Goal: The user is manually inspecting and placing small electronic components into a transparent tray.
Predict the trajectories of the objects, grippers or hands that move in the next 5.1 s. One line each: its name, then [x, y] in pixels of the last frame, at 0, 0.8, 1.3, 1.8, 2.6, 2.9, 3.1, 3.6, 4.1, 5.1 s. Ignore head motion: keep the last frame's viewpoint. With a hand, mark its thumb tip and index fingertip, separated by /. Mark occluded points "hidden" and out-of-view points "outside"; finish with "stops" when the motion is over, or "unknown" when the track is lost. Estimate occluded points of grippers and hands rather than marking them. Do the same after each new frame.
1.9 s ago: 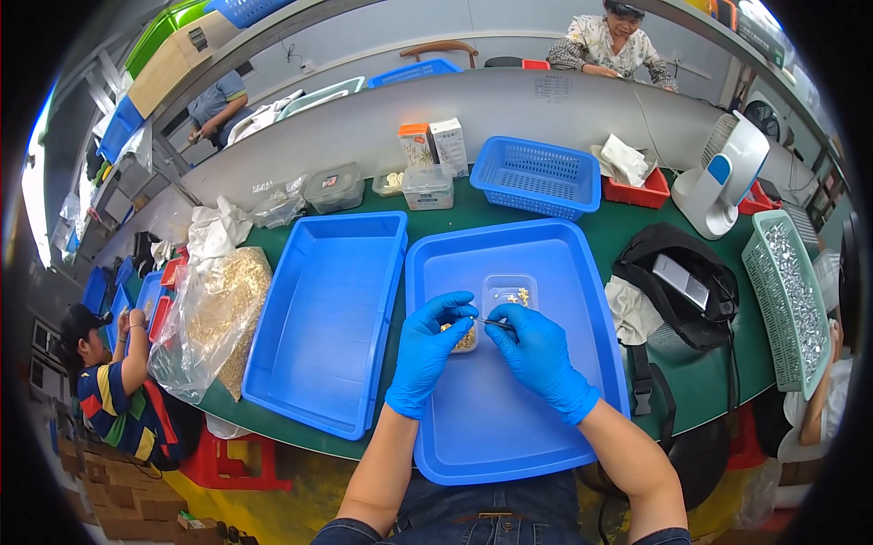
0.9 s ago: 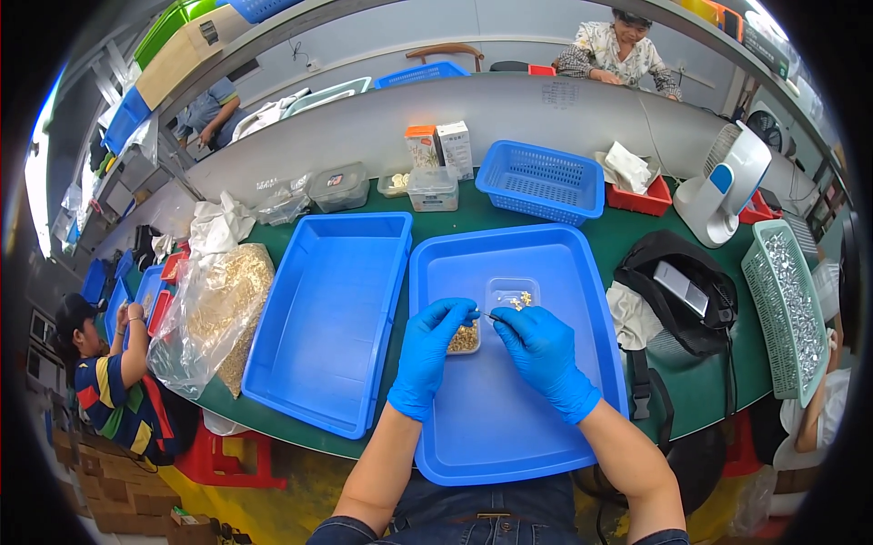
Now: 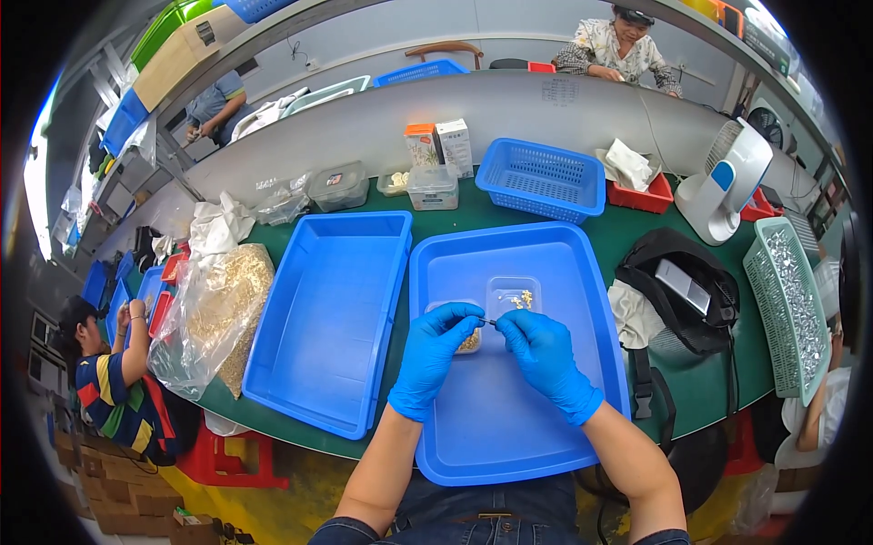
left hand: [474, 321]/[479, 314] [456, 305]/[473, 281] [459, 304]/[473, 289] [472, 316]/[475, 314] [472, 320]/[477, 311] unknown

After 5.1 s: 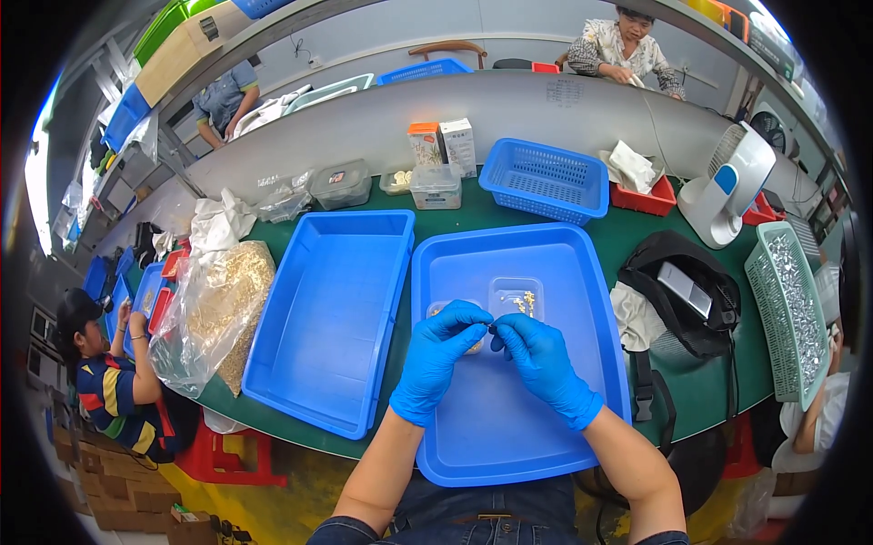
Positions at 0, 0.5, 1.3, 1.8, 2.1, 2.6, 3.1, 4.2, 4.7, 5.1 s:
thin black hand tool: [494, 328] [493, 332] [515, 310] [498, 322] [503, 319] [498, 324] [506, 324] [499, 327] [495, 328] [530, 297]
left hand: [481, 331]/[488, 319] [480, 320]/[482, 321] [451, 299]/[467, 285] [456, 303]/[471, 288] [458, 301]/[473, 287] [479, 326]/[482, 313] [482, 322]/[486, 320] [484, 320]/[488, 330] [477, 317]/[480, 327] [492, 294]/[490, 295]
right hand: [500, 331]/[493, 326] [491, 339]/[492, 327] [509, 318]/[514, 315] [503, 325]/[508, 321] [502, 326]/[506, 321] [505, 330]/[503, 327] [507, 326]/[506, 319] [499, 335]/[500, 321] [500, 328]/[500, 321] [527, 303]/[524, 290]

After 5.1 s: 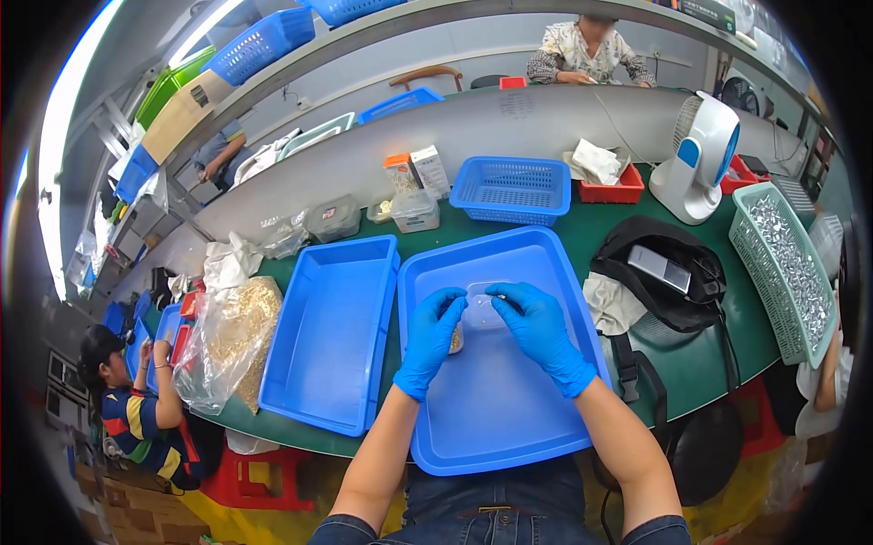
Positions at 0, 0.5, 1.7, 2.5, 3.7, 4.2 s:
thin black hand tool: [496, 296] [495, 300] [539, 382] [534, 433] [513, 435] [545, 425]
white wiping cloth: [611, 302] [611, 302] [509, 373] [452, 353] [502, 377] [619, 308]
left hand: [464, 298]/[464, 300] [419, 287]/[425, 293] [491, 376]/[515, 372] [447, 366]/[459, 355] [495, 374]/[503, 374] [541, 309]/[539, 298]
right hand: [494, 301]/[491, 291] [493, 309]/[489, 298] [531, 393]/[533, 382] [534, 422]/[518, 434] [515, 440]/[510, 446] [547, 431]/[535, 430]

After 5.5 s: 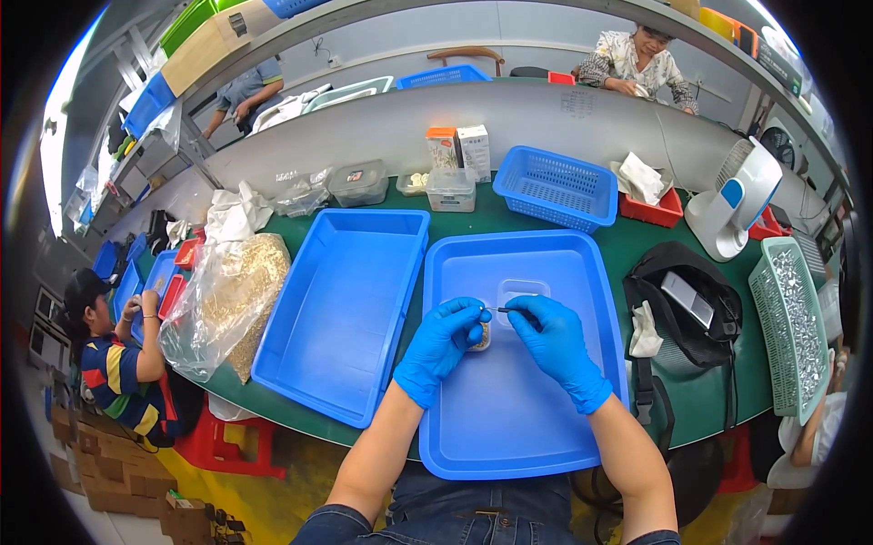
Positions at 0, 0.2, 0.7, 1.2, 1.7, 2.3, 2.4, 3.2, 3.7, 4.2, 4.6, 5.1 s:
thin black hand tool: [513, 311] [508, 312] [508, 317] [507, 318] [510, 322] [505, 323] [502, 325] [495, 324] [502, 319] [490, 326] [508, 323] [526, 316]
left hand: [472, 307]/[481, 305] [474, 310]/[483, 309] [473, 313]/[482, 312] [471, 314]/[481, 311] [475, 320]/[483, 318] [478, 318]/[486, 314] [478, 320]/[486, 315] [483, 327]/[489, 317] [459, 305]/[478, 283] [451, 303]/[482, 283] [461, 304]/[480, 289] [465, 305]/[481, 292]
right hand: [512, 316]/[511, 307] [511, 318]/[509, 308] [510, 322]/[508, 312] [510, 324]/[507, 312] [513, 324]/[510, 314] [508, 328]/[511, 323] [510, 329]/[512, 324] [505, 327]/[507, 323] [505, 326]/[502, 318] [495, 332]/[490, 323] [507, 324]/[509, 319] [515, 323]/[518, 320]

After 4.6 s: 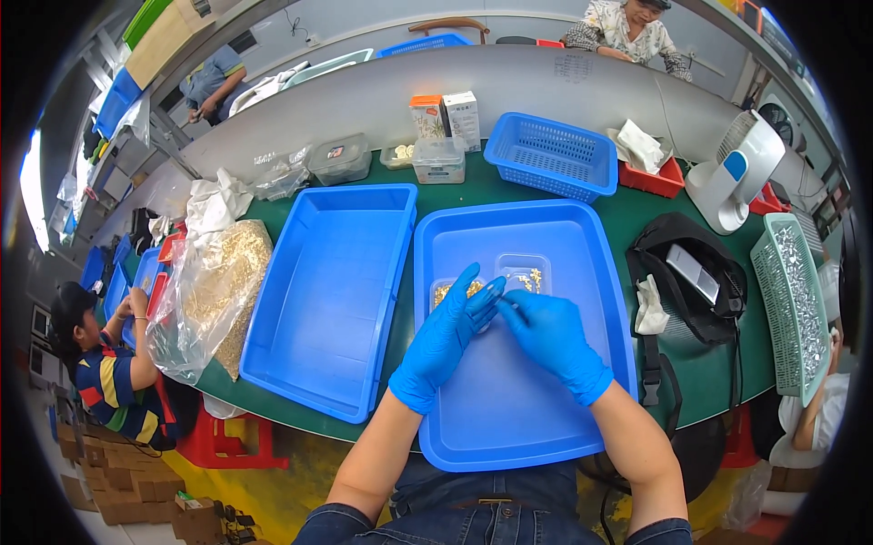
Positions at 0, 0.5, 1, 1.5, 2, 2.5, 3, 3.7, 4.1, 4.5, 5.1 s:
thin black hand tool: [507, 301] [526, 293] [525, 292] [503, 304] [495, 303] [492, 306] [489, 306] [508, 285] [497, 297] [486, 308] [504, 300]
tiny gold component: hidden hidden hidden hidden [474, 301] [477, 304] [481, 304] [493, 280] [486, 292] [479, 304] [492, 291]
left hand: [456, 284]/[476, 265] [461, 285]/[477, 268] [464, 299]/[464, 281] [456, 301]/[457, 293] [464, 303]/[468, 292] [466, 306]/[469, 293] [471, 308]/[470, 285] [470, 299]/[470, 263] [446, 288]/[477, 261] [447, 287]/[476, 261] [460, 288]/[477, 267]
right hand: [506, 303]/[508, 297] [514, 301]/[517, 298] [522, 296]/[526, 293] [506, 310]/[506, 305] [496, 314]/[495, 300] [498, 312]/[496, 302] [500, 311]/[500, 303] [508, 298]/[509, 291] [491, 319]/[486, 312] [490, 316]/[486, 312] [509, 303]/[513, 299]

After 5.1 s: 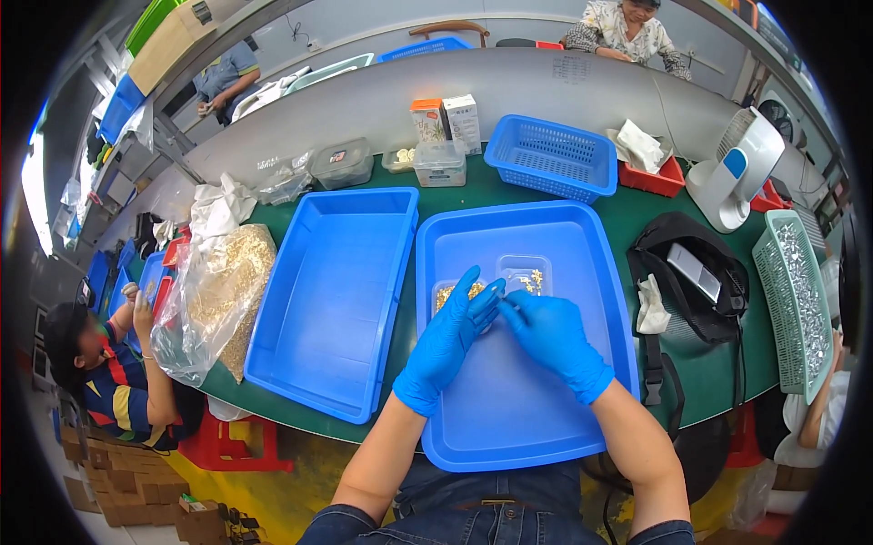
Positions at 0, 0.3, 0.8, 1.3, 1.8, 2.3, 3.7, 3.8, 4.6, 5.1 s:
thin black hand tool: [506, 301] [510, 301] [509, 303] [499, 313] [493, 316] [488, 315] [493, 304] stops
right hand: [511, 303]/[515, 300] [513, 303]/[518, 298] [505, 310]/[512, 308] [496, 319]/[500, 316] [494, 322]/[494, 315] [493, 325]/[493, 317] [500, 310]/[500, 301] [501, 310]/[501, 302] [500, 310]/[504, 302] [495, 314]/[501, 307]

